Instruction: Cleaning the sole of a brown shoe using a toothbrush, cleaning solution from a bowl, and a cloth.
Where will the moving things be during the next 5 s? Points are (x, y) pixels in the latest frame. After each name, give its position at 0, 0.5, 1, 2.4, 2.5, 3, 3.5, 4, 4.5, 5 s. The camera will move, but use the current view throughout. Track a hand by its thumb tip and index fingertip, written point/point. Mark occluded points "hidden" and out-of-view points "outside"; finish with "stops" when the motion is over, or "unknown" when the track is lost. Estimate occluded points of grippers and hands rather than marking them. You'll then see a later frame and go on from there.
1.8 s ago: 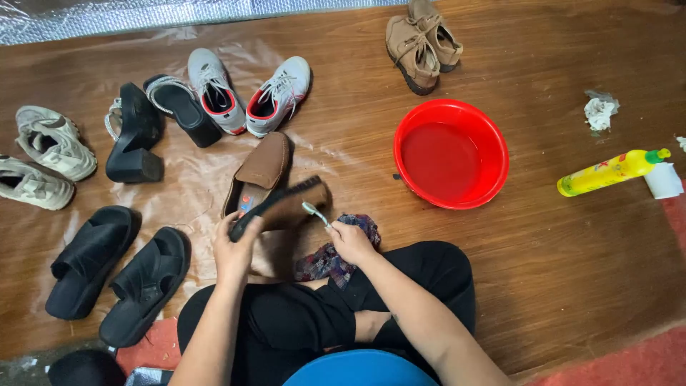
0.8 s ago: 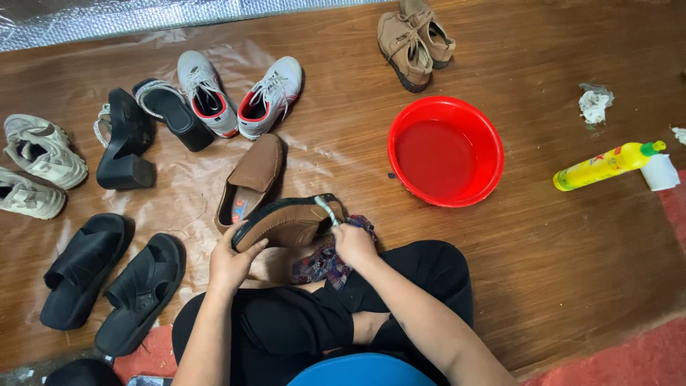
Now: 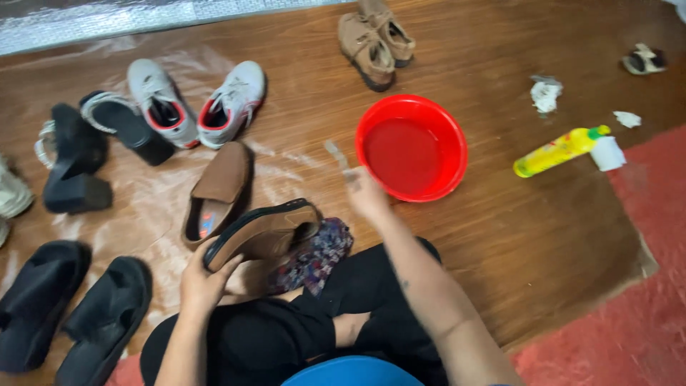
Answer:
brown leather loafer: (263, 235) (259, 231) (262, 228) (263, 231) (264, 230) (258, 222) (257, 223) (256, 222) (259, 224) (263, 225)
toothbrush: (341, 160) (397, 173) (426, 169) (424, 174) (413, 183) (429, 176) (428, 175) (438, 178) (390, 178) (308, 217)
left hand: (242, 258)/(219, 237) (233, 256)/(214, 239) (236, 253)/(216, 238) (243, 249)/(211, 234) (244, 245)/(210, 231) (234, 245)/(214, 239) (232, 245)/(215, 244) (234, 245)/(215, 245) (244, 248)/(203, 225) (257, 263)/(222, 229)
right hand: (349, 184)/(349, 173) (412, 181)/(412, 184) (433, 183)/(436, 188) (427, 193)/(427, 191) (418, 202)/(418, 208) (431, 199)/(433, 189) (432, 199)/(445, 176) (438, 200)/(453, 181) (386, 197)/(390, 191) (317, 236)/(315, 230)

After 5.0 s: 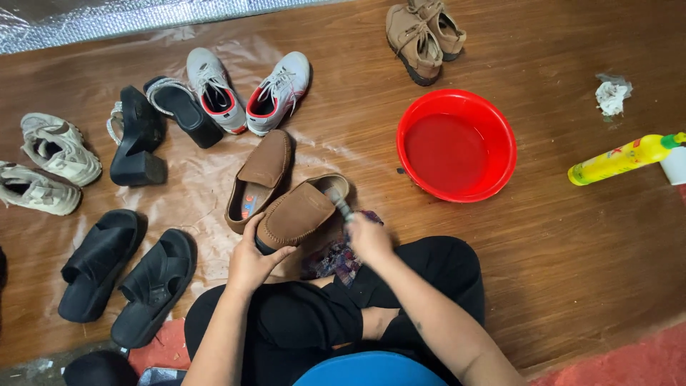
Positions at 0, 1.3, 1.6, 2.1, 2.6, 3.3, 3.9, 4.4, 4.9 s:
toothbrush: (344, 208) (337, 207) (330, 210) (352, 197) (333, 215) (314, 238) (318, 221) (314, 225) (352, 198)
left hand: (294, 247)/(264, 212) (293, 259)/(273, 216) (293, 262)/(274, 218) (295, 265)/(281, 219) (296, 255)/(270, 217) (288, 234)/(256, 219) (283, 236)/(255, 225) (284, 240)/(255, 227) (291, 243)/(262, 228)
right hand: (352, 227)/(350, 221) (351, 225)/(348, 234) (343, 225)/(344, 236) (361, 213)/(361, 221) (345, 236)/(346, 249) (337, 248)/(336, 255) (338, 237)/(338, 239) (328, 240)/(338, 248) (352, 222)/(347, 229)

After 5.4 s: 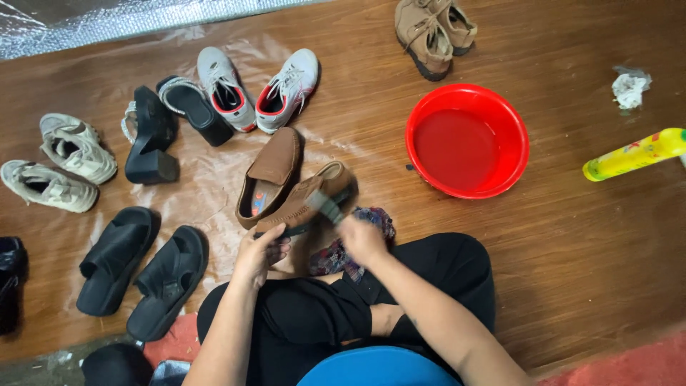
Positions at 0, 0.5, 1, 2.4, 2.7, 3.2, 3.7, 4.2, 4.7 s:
brown leather loafer: (307, 202) (307, 203) (306, 207) (311, 215) (314, 216) (315, 213) stops
toothbrush: (328, 209) (330, 210) (341, 200) (303, 243) (329, 211) (329, 202) (304, 224) (302, 236) (312, 232)
left hand: (283, 226)/(273, 226) (281, 225)/(271, 225) (296, 236)/(268, 224) (301, 252)/(272, 213) (306, 251)/(276, 212) (307, 252)/(277, 212) (309, 254)/(278, 214) (305, 251)/(274, 212) (286, 232)/(280, 209)
right hand: (343, 230)/(346, 233) (339, 229)/(347, 239) (345, 222)/(354, 236) (325, 270)/(310, 241) (343, 239)/(334, 210) (340, 227)/(333, 201) (325, 250)/(311, 221) (322, 266)/(308, 234) (330, 256)/(321, 237)

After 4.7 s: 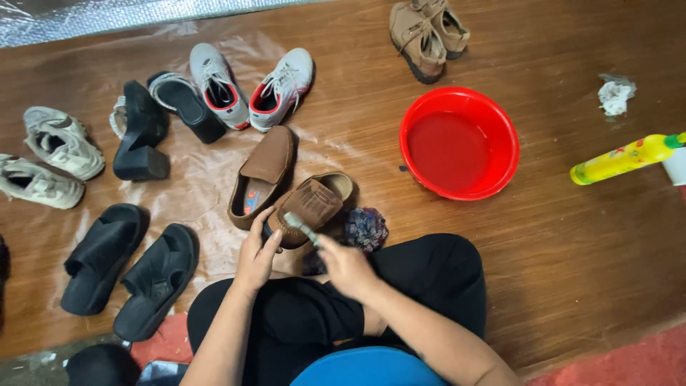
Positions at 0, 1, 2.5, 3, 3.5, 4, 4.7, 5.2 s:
toothbrush: (305, 231) (331, 217) (310, 221) (317, 211) (332, 193) (341, 188) (334, 195) (319, 209)
left hand: (280, 230)/(273, 207) (299, 252)/(271, 211) (278, 245)/(260, 224) (277, 251)/(263, 228) (276, 254)/(267, 228) (274, 257)/(271, 230) (276, 254)/(270, 228) (279, 252)/(268, 227)
right hand: (324, 255)/(315, 235) (342, 241)/(339, 233) (328, 236)/(325, 236) (332, 229)/(329, 231) (343, 210)/(342, 213) (348, 208)/(350, 201) (347, 216)/(343, 214) (334, 230)/(332, 222)

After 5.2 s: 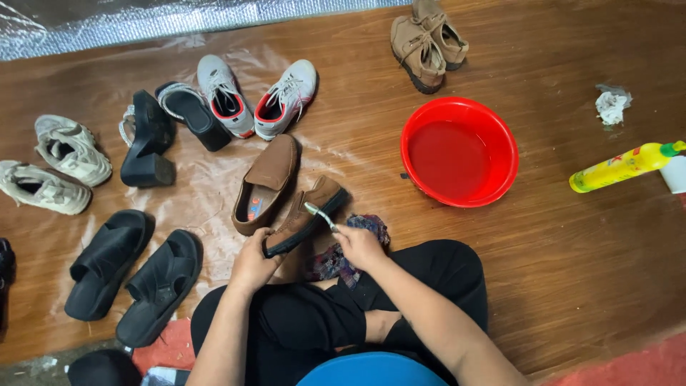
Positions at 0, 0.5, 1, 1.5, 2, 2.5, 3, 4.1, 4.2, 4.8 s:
brown leather loafer: (305, 217) (307, 217) (306, 218) (306, 218) (307, 218) (309, 217) (316, 223) (316, 216) (314, 213) (317, 208)
toothbrush: (323, 216) (323, 218) (340, 209) (341, 203) (345, 202) (347, 204) (340, 210) (354, 195) (343, 203) (364, 195)
left hand: (283, 258)/(272, 233) (281, 258)/(274, 232) (282, 255)/(272, 230) (284, 253)/(270, 229) (280, 263)/(270, 234) (268, 259)/(270, 232) (267, 265)/(275, 230) (271, 237)/(267, 230) (269, 238)/(266, 232) (287, 246)/(274, 220)
right hand: (337, 236)/(335, 228) (338, 239)/(335, 230) (345, 230)/(349, 228) (351, 222)/(354, 220) (354, 220)/(356, 214) (356, 220)/(358, 214) (353, 226)/(351, 222) (361, 211)/(359, 215) (357, 219)/(355, 219) (370, 209)/(368, 215)

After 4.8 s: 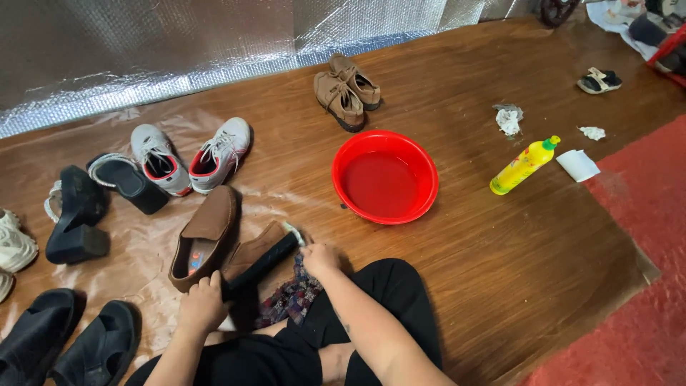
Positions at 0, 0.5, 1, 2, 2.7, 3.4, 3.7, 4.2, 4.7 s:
brown leather loafer: (257, 258) (251, 272) (238, 276) (247, 285) (246, 285) (278, 243) (245, 239) (244, 252) (247, 250)
toothbrush: (298, 237) (277, 253) (287, 241) (300, 240) (300, 224) (323, 199) (363, 200) (374, 210) (375, 212)
left hand: (230, 303)/(214, 278) (251, 302)/(233, 266) (276, 269)/(252, 240) (285, 283)/(269, 250) (291, 270)/(269, 254) (275, 230)/(271, 236) (229, 250)/(230, 246) (227, 261)/(227, 261) (221, 260)/(224, 258)
right hand: (304, 249)/(306, 255) (292, 266)/(291, 267) (296, 254)/(297, 259) (305, 256)/(308, 258) (305, 244)/(306, 247) (324, 224)/(329, 217) (371, 214)/(373, 210) (385, 220)/(390, 218) (387, 220)/(387, 220)

